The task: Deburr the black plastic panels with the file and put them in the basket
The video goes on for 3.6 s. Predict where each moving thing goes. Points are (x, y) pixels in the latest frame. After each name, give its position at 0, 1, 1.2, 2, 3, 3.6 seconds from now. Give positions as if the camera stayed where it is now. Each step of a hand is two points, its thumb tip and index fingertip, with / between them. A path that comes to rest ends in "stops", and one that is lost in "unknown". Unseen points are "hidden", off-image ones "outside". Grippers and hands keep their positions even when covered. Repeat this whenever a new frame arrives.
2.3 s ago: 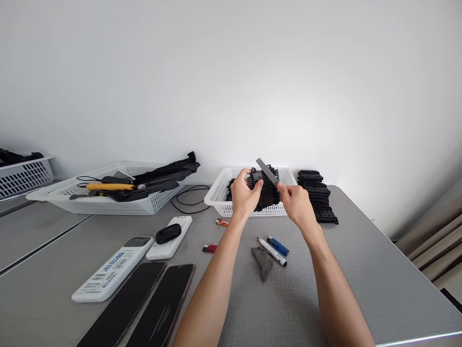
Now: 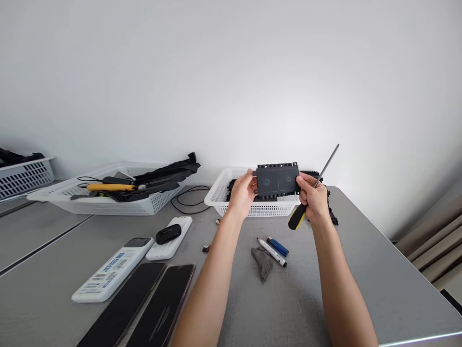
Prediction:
black plastic panel: (277, 180) (266, 168) (269, 168) (270, 170) (268, 172) (261, 171)
metal file with black and yellow handle: (315, 185) (297, 184) (290, 192) stops
left hand: (254, 168)/(260, 176) (259, 179)/(253, 167) (262, 181)/(256, 168) (262, 176)/(256, 170) (262, 177)/(254, 172) (254, 175)/(246, 169)
right hand: (296, 176)/(298, 176) (295, 180)/(306, 197) (282, 187)/(299, 201) (280, 188)/(296, 203) (280, 189)/(295, 204) (285, 188)/(301, 202)

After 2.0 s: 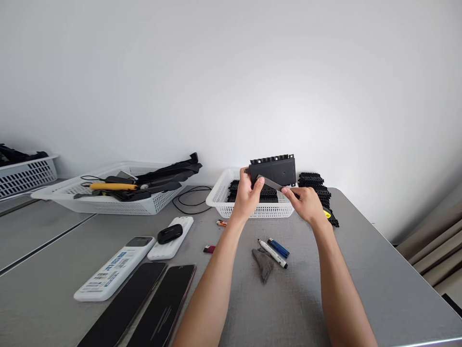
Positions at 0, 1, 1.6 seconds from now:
black plastic panel: (272, 172) (270, 173) (263, 173)
left hand: (264, 177)/(258, 171) (264, 178)/(256, 173) (257, 176)/(249, 170)

